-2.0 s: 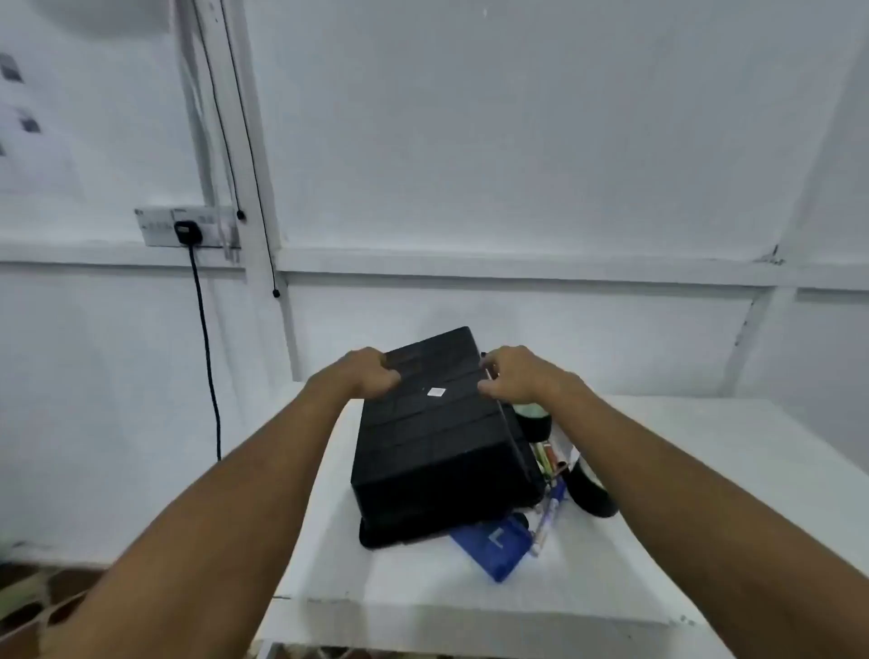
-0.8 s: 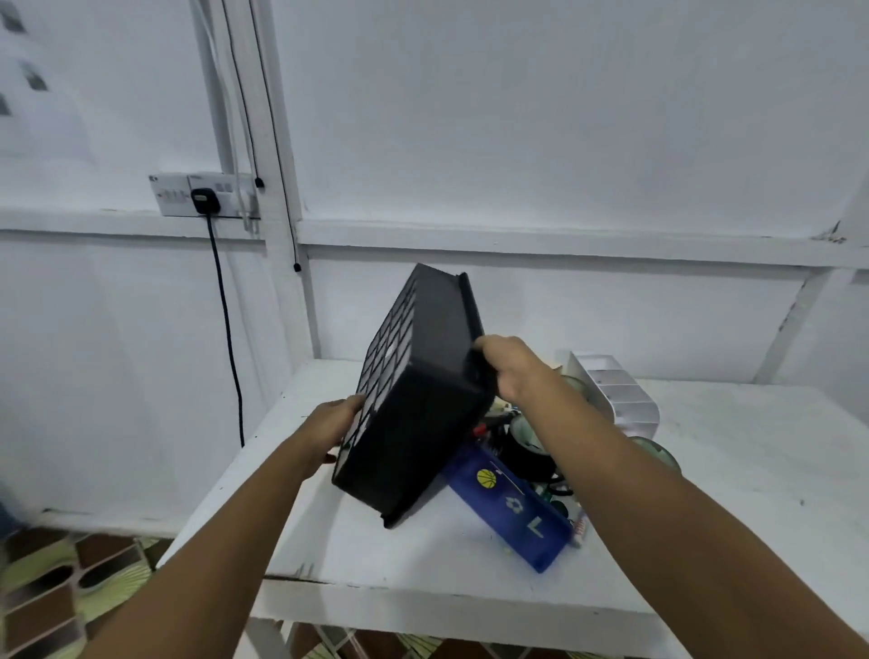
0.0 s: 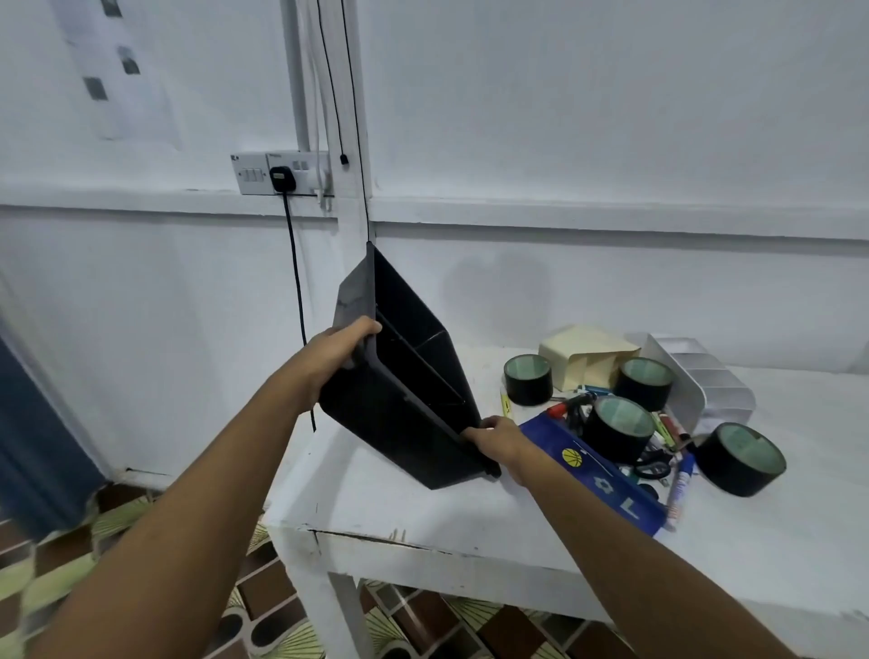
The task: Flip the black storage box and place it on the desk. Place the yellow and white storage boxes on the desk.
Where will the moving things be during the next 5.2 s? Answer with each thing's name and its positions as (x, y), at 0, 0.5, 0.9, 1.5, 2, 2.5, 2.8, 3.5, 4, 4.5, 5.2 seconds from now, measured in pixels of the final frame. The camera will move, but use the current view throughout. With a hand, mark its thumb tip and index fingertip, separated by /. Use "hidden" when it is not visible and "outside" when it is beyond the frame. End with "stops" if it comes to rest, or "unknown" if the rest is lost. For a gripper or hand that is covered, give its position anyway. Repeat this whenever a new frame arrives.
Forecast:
black storage box: (401, 378) (404, 385) (412, 393) (417, 390) (415, 391) (394, 378) stops
black box divider: (417, 361) (400, 385) (412, 391) (418, 390) (416, 390) (387, 389) stops
yellow storage box: (587, 357) (587, 357) (587, 357) (587, 357) (587, 357) (587, 357) (587, 357) (601, 328) (579, 311) (568, 316) (609, 294)
left hand: (380, 325)/(375, 350) (324, 382)/(332, 387) (327, 412)/(336, 400) (336, 410)/(341, 390) (325, 406)/(330, 402) (521, 334)/(511, 313) (587, 331)/(574, 308) (551, 321)/(558, 331) (540, 330)/(547, 332) (532, 346)/(533, 347) (638, 314)/(621, 305)
right hand: (461, 432)/(474, 430) (481, 431)/(492, 407) (480, 424)/(499, 395) (476, 427)/(493, 395) (465, 428)/(491, 394) (579, 345)/(586, 329) (634, 346)/(632, 327) (619, 317)/(618, 301) (580, 333)/(584, 325) (569, 348)/(574, 326) (679, 333)/(681, 320)

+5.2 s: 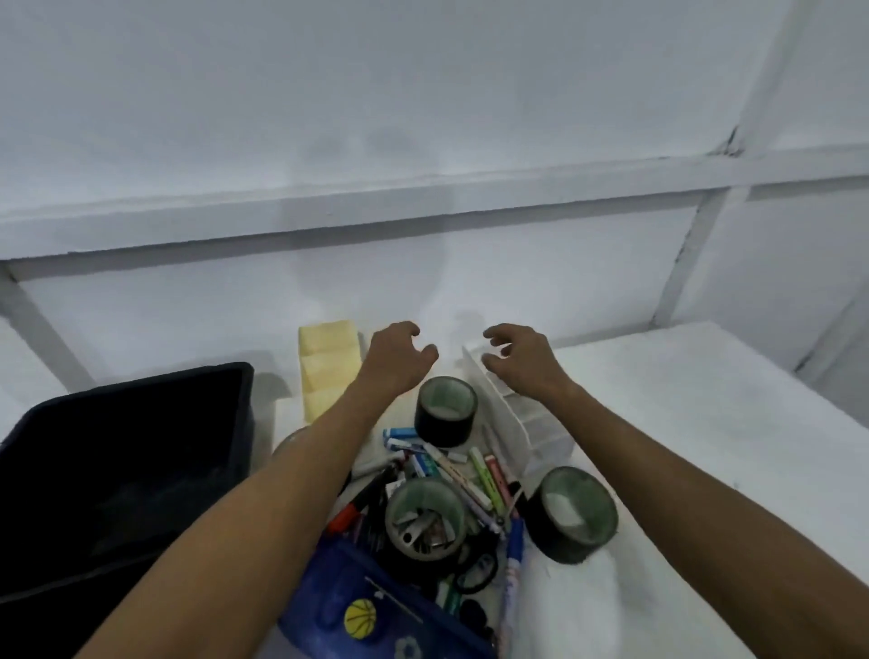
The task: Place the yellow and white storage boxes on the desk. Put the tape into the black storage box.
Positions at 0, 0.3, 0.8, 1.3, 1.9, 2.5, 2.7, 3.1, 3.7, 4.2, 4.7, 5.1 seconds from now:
white storage box: (525, 419) (525, 419) (549, 357) (439, 311) (416, 284) (413, 330) stops
black tape roll: (292, 446) (292, 446) (292, 446) (292, 446) (292, 446) (292, 446) (292, 446) (292, 446) (324, 474) (325, 467) (216, 377) (35, 422)
black tape roll: (445, 410) (445, 410) (445, 410) (445, 410) (445, 410) (445, 410) (445, 410) (445, 410) (447, 416) (439, 417) (274, 375) (105, 421)
left hand: (433, 343)/(415, 328) (494, 365)/(484, 348) (493, 326)/(484, 287) (415, 281)/(420, 287) (408, 306)/(405, 282) (402, 347)/(383, 322) (403, 352)/(382, 324) (403, 357)/(384, 337) (356, 439)/(339, 421) (334, 470)/(324, 463) (209, 388)/(192, 368) (12, 451)/(17, 437)
right hand: (485, 359)/(486, 337) (557, 401)/(567, 395) (578, 316)/(568, 319) (454, 245)/(446, 245) (431, 313)/(425, 283) (431, 360)/(429, 321) (435, 361)/(431, 322) (437, 368)/(437, 327) (435, 417)/(437, 390) (449, 427)/(443, 412) (299, 373)/(305, 383) (139, 426)/(141, 427)

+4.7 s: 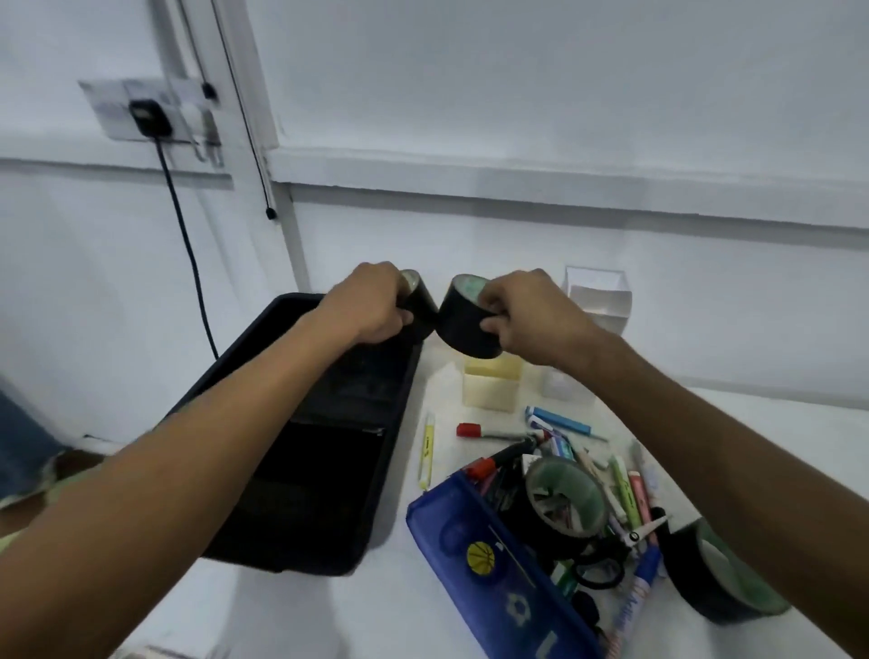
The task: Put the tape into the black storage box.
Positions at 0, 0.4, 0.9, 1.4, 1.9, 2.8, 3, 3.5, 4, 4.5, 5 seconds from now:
black box divider: (333, 432) (333, 432) (333, 432) (333, 432) (333, 432) (287, 395) (293, 392) (299, 387) (324, 390) stops
black tape roll: (414, 307) (275, 302) (284, 317) (298, 334) stops
black tape roll: (468, 317) (336, 316) (342, 324) (343, 337) stops
left hand: (410, 313)/(399, 294) (276, 317)/(279, 309) (282, 337)/(298, 332) (290, 352)/(291, 336) (304, 380)/(290, 371) (240, 390)/(261, 392) (243, 387)/(267, 381) (253, 383)/(251, 369) (301, 355)/(309, 335) (616, 426)/(615, 424) (555, 487)/(559, 474)
right hand: (489, 322)/(495, 330) (353, 327)/(355, 328) (351, 343)/(342, 341) (356, 355)/(349, 346) (334, 368)/(339, 344) (358, 412)/(342, 407) (359, 406)/(339, 401) (365, 403)/(351, 386) (363, 363)/(369, 343) (701, 469)/(698, 464) (749, 547)/(729, 506)

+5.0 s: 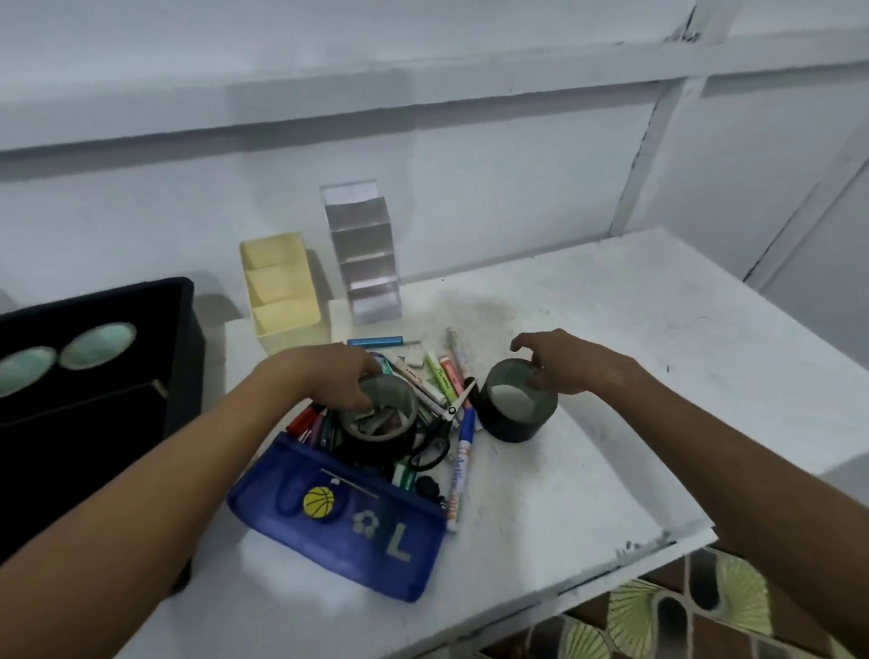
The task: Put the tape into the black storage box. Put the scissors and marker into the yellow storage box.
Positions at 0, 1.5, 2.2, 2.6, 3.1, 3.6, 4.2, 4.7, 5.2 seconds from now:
black tape roll: (377, 417) (52, 383) (67, 398) (55, 398) (42, 399) stops
black tape roll: (516, 399) (134, 364) (143, 377) (138, 376) stops
large black-handled scissors: hidden hidden hidden hidden hidden hidden (329, 389) (282, 351) (207, 255)
small black-handled scissors: (434, 439) (434, 439) (434, 439) (434, 439) (434, 439) (422, 439) (409, 417) (370, 327) (284, 212)
left hand: (372, 403)/(376, 390) outside/(1, 387) outside (5, 398)/outside (215, 333)/(219, 319) (362, 436)/(347, 427) (345, 451)/(323, 446) (298, 341)/(285, 347) (183, 261)/(199, 269)
right hand: (529, 376)/(512, 352) (156, 340)/(151, 344) (147, 354)/(148, 353) (140, 348)/(147, 348) (297, 322)/(288, 325) (428, 446)/(421, 421) (408, 431)/(392, 413) (356, 326)/(362, 326) (289, 196)/(290, 205)

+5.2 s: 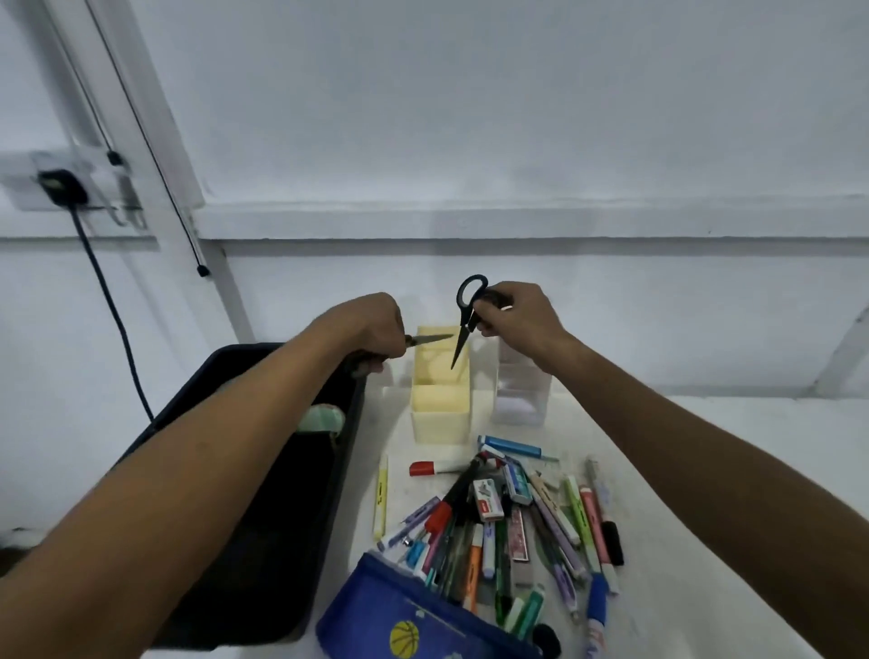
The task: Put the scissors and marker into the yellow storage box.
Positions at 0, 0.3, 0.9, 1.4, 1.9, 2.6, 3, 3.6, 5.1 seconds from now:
large black-handled scissors: (405, 342) (410, 313) (413, 285) (424, 313) (416, 323) (409, 328) stops
small black-handled scissors: (468, 315) (465, 294) (459, 291) (448, 324) (438, 337) stops
white marker with red cap: (439, 467) (439, 467) (439, 467) (439, 467) (439, 467) (439, 467) (439, 467) (438, 464) (421, 343)
black marker with red cap: (452, 499) (452, 499) (452, 499) (452, 499) (452, 499) (452, 499) (452, 499) (449, 481) (443, 351)
left hand: (388, 344)/(394, 351) (402, 315)/(403, 298) (412, 270)/(406, 256) (420, 305)/(420, 302) (416, 327)/(417, 328) (403, 368)/(396, 372) (381, 479)/(383, 470) (429, 472)/(426, 465) (428, 344)/(425, 353)
right hand: (481, 306)/(479, 313) (478, 288)/(471, 295) (469, 286)/(463, 289) (457, 327)/(451, 334) (442, 339)/(444, 331) (446, 389)/(439, 381) (477, 469)/(467, 457) (480, 478)/(467, 470) (444, 355)/(445, 356)

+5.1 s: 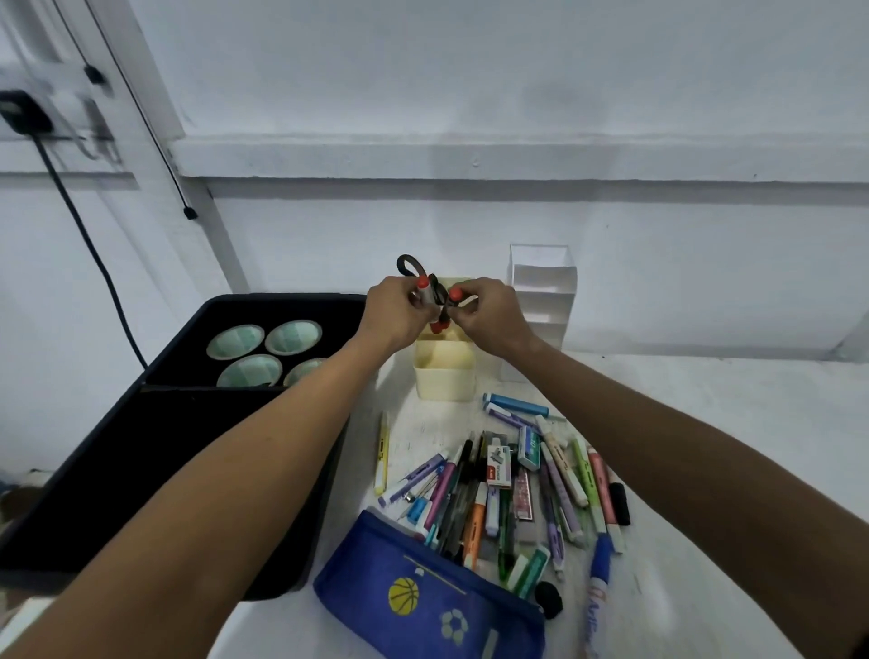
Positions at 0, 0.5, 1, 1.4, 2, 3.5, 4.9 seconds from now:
white marker with red cap: (426, 296) (418, 317) (421, 327) (421, 327) (421, 327) (421, 327) hidden
black marker with red cap: (449, 306) (448, 319) (434, 329) (434, 329) (434, 329) (434, 329) hidden
marker with blue cap: (597, 594) (597, 594) (597, 594) (597, 594) (578, 631) (655, 399) (467, 312)
marker with black cap: (618, 497) (618, 497) (618, 497) (618, 497) (618, 497) (593, 368) (443, 310)
left hand: (434, 298)/(430, 308) (428, 324)/(423, 320) (428, 330)/(414, 324) (494, 467)/(491, 455) (504, 480)/(512, 468) (577, 368)/(559, 357) (439, 307)/(438, 325)
right hand: (450, 310)/(452, 311) (444, 330)/(443, 320) (467, 352)/(467, 336) (548, 471)/(542, 460) (607, 613)/(579, 581) (662, 415)/(642, 401) (463, 302)/(468, 323)

